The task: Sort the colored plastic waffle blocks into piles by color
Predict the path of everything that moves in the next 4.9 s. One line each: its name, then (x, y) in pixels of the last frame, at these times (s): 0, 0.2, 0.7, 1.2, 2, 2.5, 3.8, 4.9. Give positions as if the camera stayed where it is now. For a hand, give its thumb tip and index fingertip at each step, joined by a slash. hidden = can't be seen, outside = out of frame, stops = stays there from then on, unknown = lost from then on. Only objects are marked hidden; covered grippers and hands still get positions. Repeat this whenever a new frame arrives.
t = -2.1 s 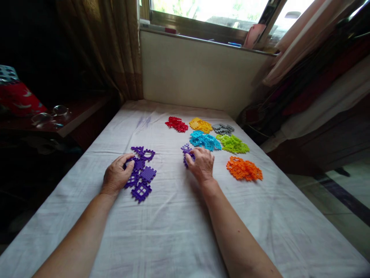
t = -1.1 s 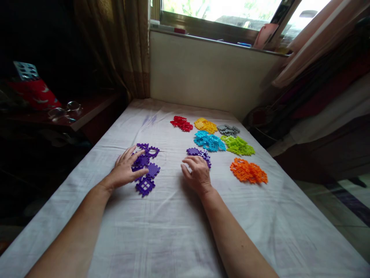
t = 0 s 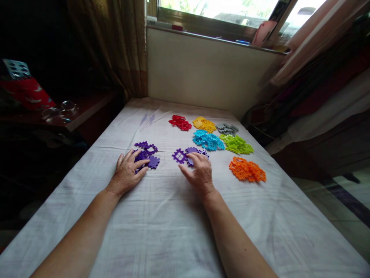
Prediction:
purple window-grid square block: (180, 156) (201, 155) (200, 155) (200, 155) (200, 155) (200, 155) hidden hidden
solid purple square block: (153, 162) (153, 162) (156, 165) (160, 168) (206, 164) (206, 164) (210, 161) hidden
purple open-frame block: hidden hidden hidden (133, 157) (131, 159) hidden (183, 160) (185, 160)
purple window-grid square block: hidden hidden hidden hidden (138, 170) (138, 170) (146, 171) (203, 166)
left hand: (146, 168)/(148, 162) (148, 169)/(150, 164) (152, 172)/(154, 163) (157, 176)/(161, 167) (132, 159)/(133, 154) (137, 175)/(134, 163) (149, 179)/(146, 165) (146, 165)/(146, 153)
right hand: (181, 166)/(186, 158) (201, 159)/(207, 156) (194, 160)/(194, 155) (160, 175)/(161, 167) (209, 163)/(213, 162) (207, 161)/(206, 157) (183, 164)/(184, 159) (208, 161)/(203, 160)

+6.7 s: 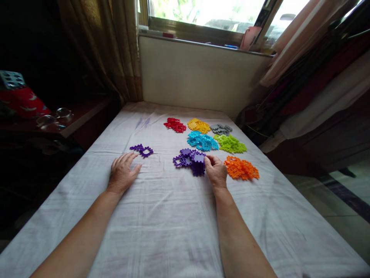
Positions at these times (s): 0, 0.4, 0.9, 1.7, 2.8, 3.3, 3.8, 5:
purple square block with rounded hole: (146, 152) (147, 152) (179, 160) (178, 161) hidden hidden hidden hidden
purple triangle block: (137, 148) (137, 148) (137, 148) (138, 149) (177, 161) hidden hidden hidden
pile of orange blocks: (242, 169) (242, 169) (242, 169) (242, 169) (242, 169) (222, 165) (168, 157) (156, 166)
pile of purple blocks: (188, 161) (188, 161) (188, 161) (188, 161) (188, 161) (188, 161) (159, 169) (149, 175)
pile of lime green blocks: (230, 144) (230, 144) (230, 144) (230, 144) (230, 144) (230, 144) (230, 144) (200, 148)
pile of light blue blocks: (202, 141) (202, 141) (202, 141) (202, 141) (202, 141) (202, 141) (202, 141) (185, 145)
left hand: (138, 163)/(137, 154) (147, 158)/(147, 156) (181, 165)/(182, 163) (143, 153)/(139, 148) (171, 159)/(169, 152) (138, 160)/(137, 154) (130, 157)/(130, 153) (127, 156)/(127, 154)
right hand: (206, 158)/(204, 157) (215, 156)/(211, 157) (214, 157)/(209, 157) (213, 157)/(208, 157) (222, 154)/(217, 153) (227, 158)/(226, 158) (168, 151)/(171, 147) (199, 137)/(196, 138)

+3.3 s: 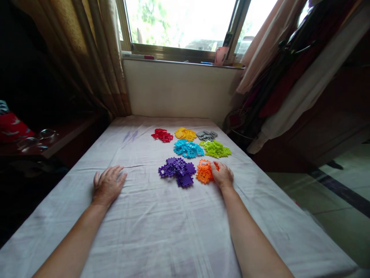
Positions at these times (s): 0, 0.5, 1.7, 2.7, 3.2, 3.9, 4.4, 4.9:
pile of orange blocks: (208, 171) (153, 169) (140, 179) (140, 179) (140, 179) (140, 179) (138, 187) hidden
pile of purple blocks: (177, 171) (147, 182) (139, 189) (139, 189) (139, 189) (139, 189) hidden hidden
pile of lime green blocks: (215, 149) (215, 149) (187, 157) (170, 169) (170, 169) (170, 169) (170, 169) (164, 167)
pile of light blue blocks: (188, 149) (188, 149) (173, 155) (153, 161) (153, 161) (153, 161) hidden hidden
pile of yellow blocks: (186, 134) (186, 134) (186, 134) (175, 137) (155, 148) (143, 152) (138, 158) (138, 158)
pile of gray blocks: (207, 135) (207, 135) (207, 135) (186, 141) (165, 145) stops
pile of red blocks: (162, 136) (162, 136) (162, 136) (162, 136) (162, 136) (129, 141) (125, 143) (125, 143)
left hand: (123, 175)/(123, 169) (115, 173)/(116, 168) (112, 172)/(113, 169) (110, 174)/(110, 171) (109, 174)/(111, 171) (111, 172)/(113, 169) (132, 180)/(126, 167) (140, 187)/(135, 168)
right hand: (212, 164)/(213, 164) (153, 163)/(157, 159) (184, 146)/(182, 147) (179, 133)/(178, 132) (169, 125)/(172, 124) (140, 151)/(138, 150) (178, 148)/(179, 145) (167, 154)/(171, 150)

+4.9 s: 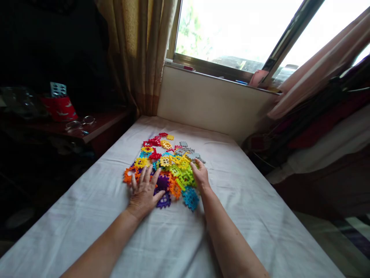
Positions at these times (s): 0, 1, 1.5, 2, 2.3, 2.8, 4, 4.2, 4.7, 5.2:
pile of lime green blocks: (184, 175) (170, 186) (168, 195) (173, 196) (161, 176) (157, 178) hidden hidden hidden hidden
pile of yellow blocks: (171, 161) (171, 161) (144, 161) (146, 163) (143, 162) stops
pile of gray blocks: (188, 151) (179, 148) (179, 156) stops
lime green triangle block: hidden hidden hidden hidden hidden (182, 193) (218, 185) (225, 189) (229, 196) (229, 196)
lime green triangle block: hidden hidden hidden hidden hidden hidden hidden (148, 184) (147, 189) (170, 205)
left hand: (161, 189)/(160, 170) (147, 176)/(137, 163) (145, 173)/(134, 159) (154, 179)/(144, 161) (145, 174)/(140, 162) (142, 183)/(139, 168) (144, 187)/(141, 174) (144, 187)/(143, 176) (142, 186)/(139, 183) (166, 200)/(161, 195)
right hand: (190, 163)/(193, 159) (184, 151)/(187, 151) (152, 150)/(152, 148) (186, 212)/(190, 184) (158, 190)/(167, 168) (209, 189)/(207, 183) (213, 187)/(215, 184) (221, 190)/(224, 187) (213, 187)/(210, 183) (174, 205)/(172, 199)

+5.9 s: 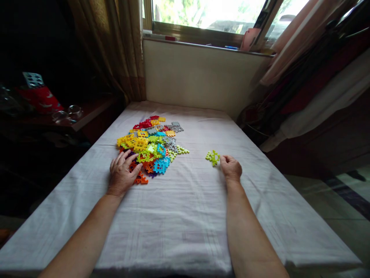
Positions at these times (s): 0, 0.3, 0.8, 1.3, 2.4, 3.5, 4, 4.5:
lime green square block with round hole: hidden (145, 157) (158, 163) (188, 156) (209, 158) (212, 159) (212, 159) hidden
lime green open-frame square block: hidden hidden hidden hidden (150, 151) (177, 159) (212, 159) (211, 160)
left hand: (139, 163)/(137, 156) (140, 163)/(140, 160) (152, 170)/(156, 167) (153, 170)/(156, 162) (149, 160)/(150, 160) (159, 166)/(160, 164) (143, 159)/(144, 156) (144, 161)/(147, 159)
right hand: (221, 157)/(220, 159) (220, 157)/(219, 156) (181, 163)/(179, 159) (195, 157)/(194, 154) (207, 161)/(206, 158) (185, 161)/(182, 163) (218, 158)/(217, 163) (218, 156)/(217, 161)

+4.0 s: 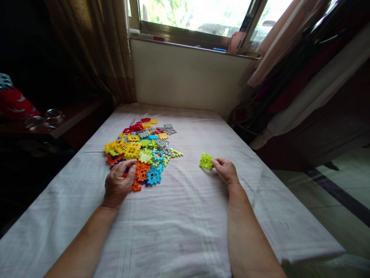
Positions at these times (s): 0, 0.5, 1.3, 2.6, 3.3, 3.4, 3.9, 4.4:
lime green triangle block: (176, 154) (176, 154) (173, 155) (213, 161) (214, 162) (214, 162) (214, 162) hidden
small lime green block: (166, 160) (166, 160) (166, 160) (166, 160) (166, 160) (166, 161) (176, 162) (212, 159)
left hand: (134, 166)/(135, 163) (135, 168)/(138, 165) (148, 179)/(151, 176) stops
right hand: (212, 160)/(211, 164) (212, 158)/(211, 163) (176, 159)/(175, 157) (219, 165)/(216, 164) (169, 167)/(168, 159) (166, 168)/(165, 160) (175, 166)/(178, 162) (210, 160)/(214, 159)

